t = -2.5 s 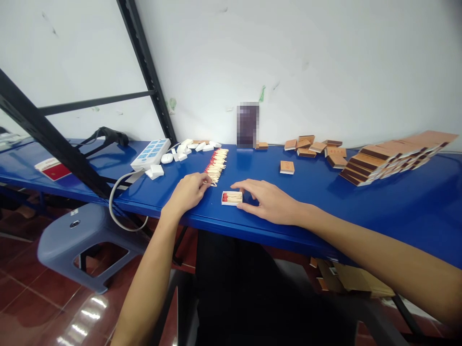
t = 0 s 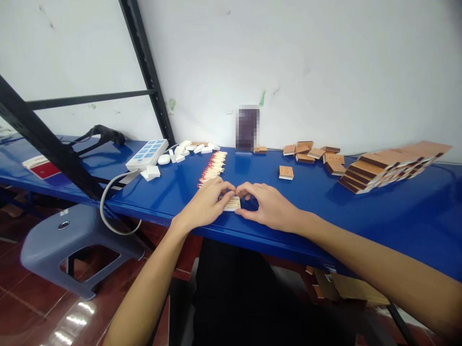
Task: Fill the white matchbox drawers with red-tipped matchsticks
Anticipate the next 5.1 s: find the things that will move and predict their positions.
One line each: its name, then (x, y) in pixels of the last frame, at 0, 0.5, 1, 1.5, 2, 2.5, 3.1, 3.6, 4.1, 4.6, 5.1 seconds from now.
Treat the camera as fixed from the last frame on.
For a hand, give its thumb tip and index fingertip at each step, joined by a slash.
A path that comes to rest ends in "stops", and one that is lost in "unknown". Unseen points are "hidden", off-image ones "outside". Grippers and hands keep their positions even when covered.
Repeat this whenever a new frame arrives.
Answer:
brown matchbox sleeve: (286, 172) (283, 171) (256, 195) (250, 196) (241, 199) (254, 181) (374, 162) hidden hidden hidden hidden
white matchbox drawer: (214, 147) (214, 147) (214, 147) (214, 147) (214, 147) (214, 147) (214, 147) (214, 147) (215, 146) (221, 137) (224, 209)
brown matchbox sleeve: (261, 150) (261, 150) (261, 150) (261, 150) (261, 150) (261, 150) (261, 150) (261, 150) (262, 149) (266, 152) (272, 154)
left hand: (234, 191)/(237, 197) (229, 210)/(228, 198) (236, 204)/(228, 198) (233, 209)/(234, 187) (235, 209)/(239, 192) (236, 206)/(237, 192) (232, 206)/(233, 200) (189, 147)/(192, 148) (211, 150)/(216, 145) (219, 139)/(221, 137) (222, 203)/(226, 204)
right hand: (237, 212)/(236, 199) (273, 176)/(279, 173) (254, 203)/(248, 195) (248, 202)/(241, 190) (240, 209)/(231, 201) (252, 188)/(243, 182) (364, 169)/(359, 167) (292, 160)/(286, 155) (264, 152)/(263, 152) (253, 157)/(241, 145) (221, 190)/(220, 192)

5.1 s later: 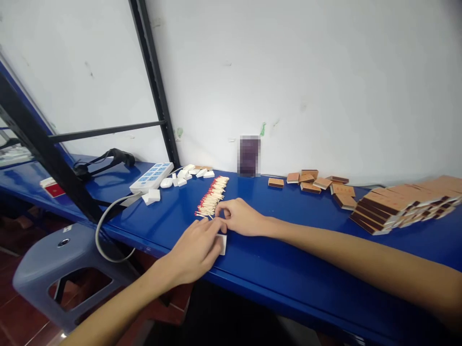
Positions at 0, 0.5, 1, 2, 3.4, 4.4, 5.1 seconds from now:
white matchbox drawer: (220, 244) (213, 248) (213, 248) (213, 248) (213, 248) (212, 248) (215, 242)
red-tipped matchstick: hidden (202, 217) (203, 217) (213, 236) hidden hidden hidden
left hand: (218, 237)/(223, 237) (195, 209)/(196, 210) (196, 215)/(197, 216) (197, 211)/(202, 205) (207, 220)/(211, 213) (194, 214)/(197, 215) (198, 217)/(198, 220)
right hand: (219, 220)/(218, 222) (212, 220)/(215, 222) (216, 214)/(218, 219) (225, 237)/(229, 242) (209, 216)/(211, 226) (209, 258)/(222, 247) (216, 258)/(223, 246)

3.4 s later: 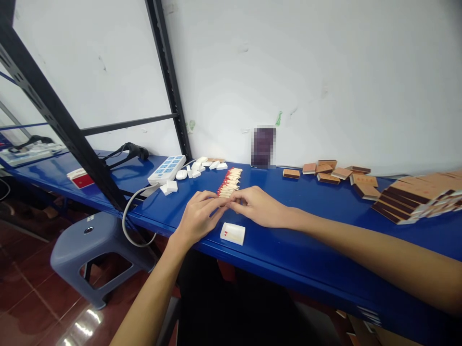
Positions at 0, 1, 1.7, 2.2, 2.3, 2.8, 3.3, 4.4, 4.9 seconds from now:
white matchbox drawer: (232, 234) (232, 233) (234, 228) (235, 227) (234, 227) (235, 221) stops
left hand: (226, 206)/(230, 201) (212, 202)/(214, 204) (216, 205)/(215, 208) (217, 204)/(216, 212) (217, 206)/(216, 214) (225, 210)/(222, 217) (229, 213)/(228, 218) (216, 208)/(218, 209) (216, 208)/(219, 209)
right hand: (229, 203)/(230, 212) (232, 241)/(242, 232) (237, 241)/(242, 232) (245, 233)/(234, 233) (245, 233)/(238, 231) (243, 228)/(235, 218) (245, 225)/(236, 216) (231, 207)/(235, 209) (236, 206)/(238, 210)

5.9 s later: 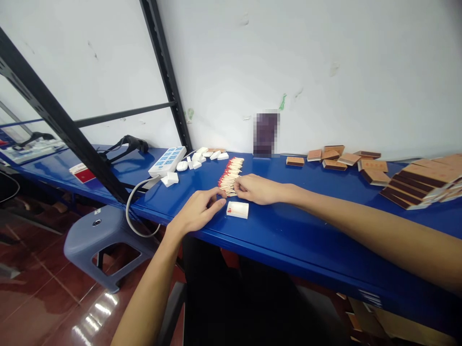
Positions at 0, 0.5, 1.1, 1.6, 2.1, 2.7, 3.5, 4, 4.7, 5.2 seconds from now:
left hand: (227, 200)/(228, 201) (232, 218)/(230, 207) (231, 217)/(229, 207) (232, 218)/(229, 209) (232, 216)/(227, 208) (232, 217)/(227, 208) (232, 219)/(227, 209) (232, 218)/(227, 210) (232, 219)/(227, 209) (230, 226)/(227, 215)
right hand: (238, 193)/(244, 196) (247, 211)/(250, 217) (245, 195)/(247, 199) (237, 193)/(239, 197) (246, 188)/(250, 194) (238, 191)/(238, 193) (234, 193)/(237, 197) (245, 192)/(255, 195) (237, 196)/(239, 201) (226, 198)/(229, 201)

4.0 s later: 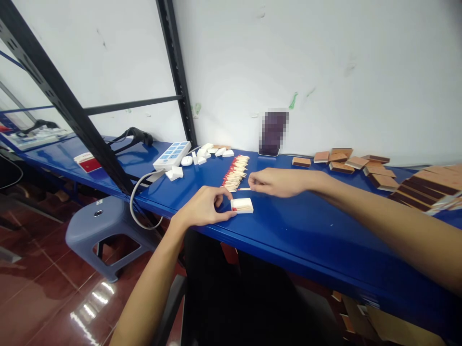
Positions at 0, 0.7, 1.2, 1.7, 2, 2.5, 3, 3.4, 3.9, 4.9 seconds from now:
red-tipped matchstick: hidden hidden hidden hidden (238, 192) (238, 205) hidden hidden hidden hidden
right hand: (251, 189)/(261, 193) (243, 192)/(245, 197) (231, 194)/(234, 197) (237, 193)/(242, 197) (249, 194)/(253, 195) (246, 204)/(249, 207) (234, 190)/(236, 192) (236, 191)/(238, 194) (236, 191)/(236, 192) (241, 193)/(244, 197)

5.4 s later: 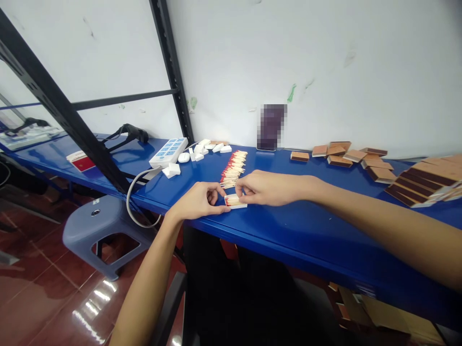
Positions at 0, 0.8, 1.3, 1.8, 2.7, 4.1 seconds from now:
red-tipped matchstick: hidden (230, 188) (231, 190) (234, 199) hidden hidden
right hand: (245, 198)/(248, 200) (235, 187)/(235, 189) (237, 189)/(243, 193) (240, 195)/(249, 200) (230, 184)/(231, 186) (237, 188)/(237, 192)

